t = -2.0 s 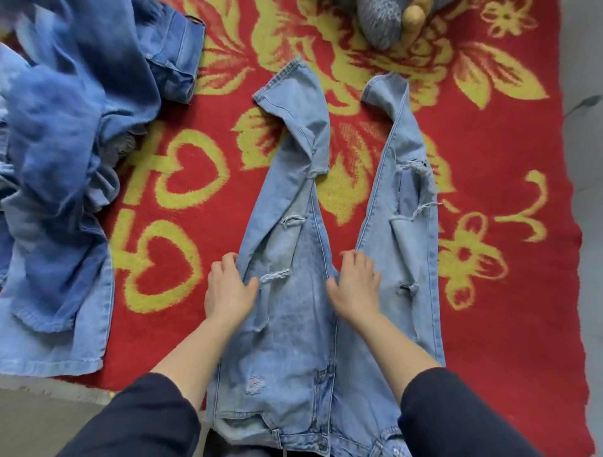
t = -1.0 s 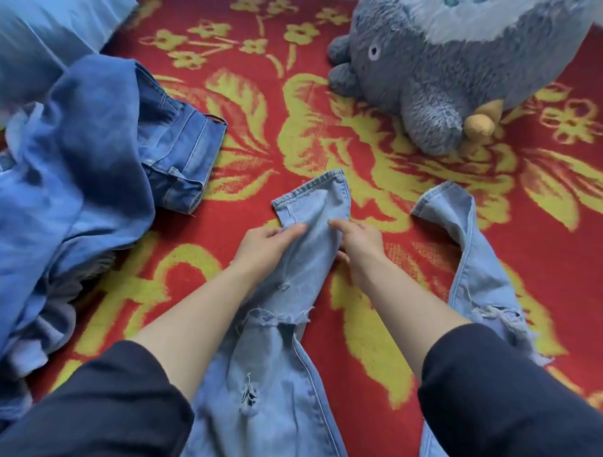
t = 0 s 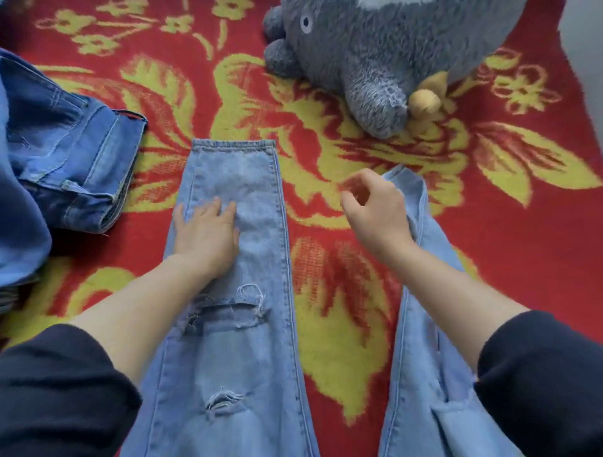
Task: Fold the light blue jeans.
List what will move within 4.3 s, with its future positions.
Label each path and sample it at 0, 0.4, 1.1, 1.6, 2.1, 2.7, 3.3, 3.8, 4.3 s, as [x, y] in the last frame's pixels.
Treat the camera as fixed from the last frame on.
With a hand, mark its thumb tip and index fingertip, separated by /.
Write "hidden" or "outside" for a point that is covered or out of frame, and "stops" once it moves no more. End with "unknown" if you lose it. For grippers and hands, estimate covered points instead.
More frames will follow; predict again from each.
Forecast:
light blue ripped jeans: [231, 367] [437, 416] [471, 442] [461, 412] [496, 454] [496, 454] outside outside outside
left hand: [230, 223]/[231, 197] [400, 220]/[399, 228] [375, 185]/[388, 183] [431, 246]/[421, 201] [467, 435]/[467, 379] outside outside outside outside
right hand: [347, 193]/[341, 189] [412, 272]/[408, 263] [449, 222]/[447, 215] [470, 251]/[479, 218] [506, 375]/[514, 328] outside outside outside [208, 429]/[219, 435]

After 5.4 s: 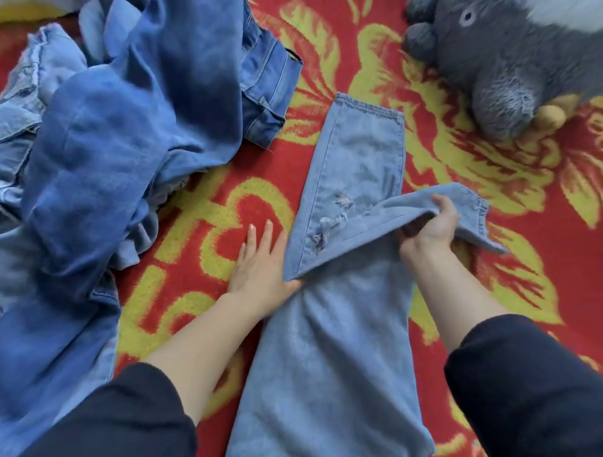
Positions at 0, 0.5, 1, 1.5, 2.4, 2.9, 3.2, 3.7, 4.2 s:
light blue ripped jeans: [339, 330] [346, 296] [334, 315] [334, 315] [332, 386] [343, 447] [346, 408] [352, 288] [346, 282]
left hand: [304, 277]/[284, 222] [317, 256]/[292, 206] [309, 250]/[292, 205] [299, 373]/[266, 295] outside outside [272, 391]/[302, 391] [333, 163]/[329, 155] [325, 383]/[321, 335]
right hand: [421, 193]/[415, 203] [352, 110]/[350, 117] [328, 185]/[339, 157] [361, 391]/[408, 341] outside outside [447, 439]/[427, 431] [433, 197]/[424, 202] [360, 375]/[365, 331]

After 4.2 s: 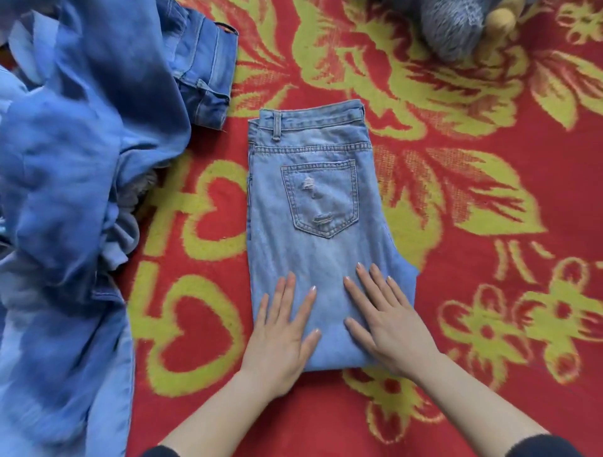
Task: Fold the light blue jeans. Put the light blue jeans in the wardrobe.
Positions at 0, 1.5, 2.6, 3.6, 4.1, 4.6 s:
light blue ripped jeans: [322, 240] [359, 387] [354, 398] hidden hidden hidden
left hand: [318, 333]/[309, 293] [317, 351]/[311, 364] [319, 361]/[319, 345] unknown
right hand: [347, 319]/[349, 281] [389, 340]/[395, 334] [369, 352]/[383, 336] unknown

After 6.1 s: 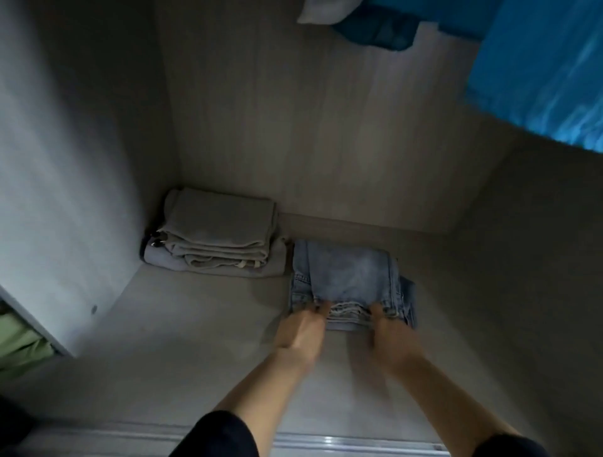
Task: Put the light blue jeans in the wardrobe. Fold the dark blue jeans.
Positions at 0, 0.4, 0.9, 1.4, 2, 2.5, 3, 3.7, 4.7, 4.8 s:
light blue ripped jeans: [347, 281] [335, 252] [336, 245] [336, 245] [336, 245] hidden hidden hidden hidden hidden
left hand: [309, 319]/[329, 290] [321, 285]/[318, 257] [310, 306]/[303, 274] [288, 318]/[288, 284] unknown
right hand: [377, 330]/[368, 292] [347, 307]/[358, 266] [335, 308]/[350, 278] [341, 337]/[353, 300] unknown

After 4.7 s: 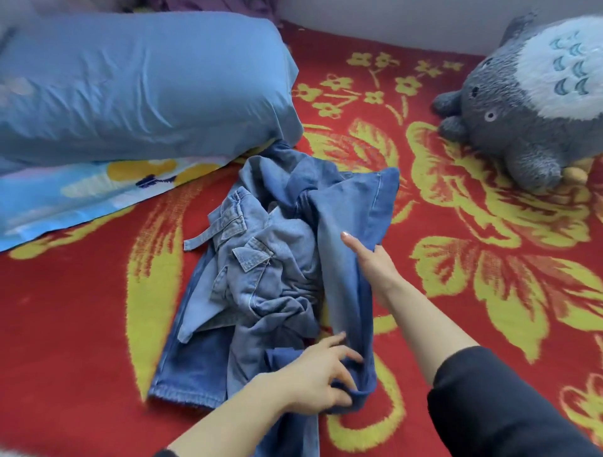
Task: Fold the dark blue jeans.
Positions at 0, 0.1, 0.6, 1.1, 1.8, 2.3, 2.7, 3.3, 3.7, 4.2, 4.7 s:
dark blue jeans: [344, 245] [342, 257] [328, 331] [268, 323] [266, 307] [306, 353] [556, 373] outside [562, 401] outside outside
left hand: [351, 392]/[358, 386] [341, 407]/[344, 404] [331, 362]/[331, 356] [224, 364]/[203, 322] outside outside outside outside outside unknown
right hand: [343, 237]/[349, 237] [345, 258]/[348, 248] outside [392, 397]/[381, 383] [311, 354]/[315, 353] outside unknown

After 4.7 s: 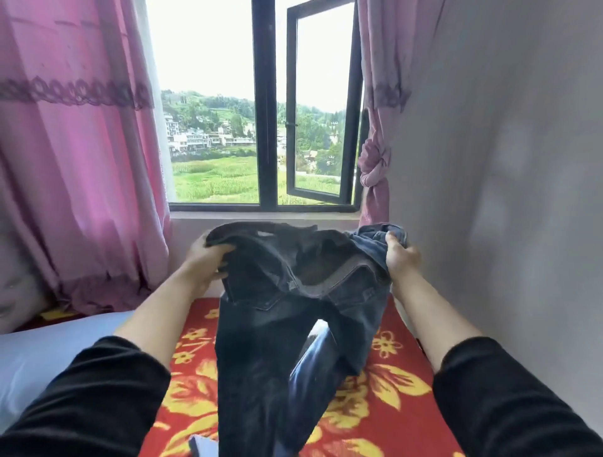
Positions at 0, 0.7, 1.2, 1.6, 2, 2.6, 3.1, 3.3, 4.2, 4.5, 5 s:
dark blue jeans: [287, 316] [301, 345] [307, 392] outside outside outside outside outside outside outside outside
pale blue cargo jeans: [203, 447] [203, 447] [203, 447] [203, 447] [203, 447] [203, 447] outside outside [205, 456] stops
left hand: [233, 247]/[231, 237] [257, 286]/[257, 276] [256, 360]/[256, 355] outside outside outside outside outside outside [281, 445]/[280, 446] outside
right hand: [387, 232]/[383, 243] [371, 262]/[372, 270] [386, 340]/[385, 341] outside outside outside outside outside [342, 445]/[348, 453] [305, 425]/[309, 425] outside

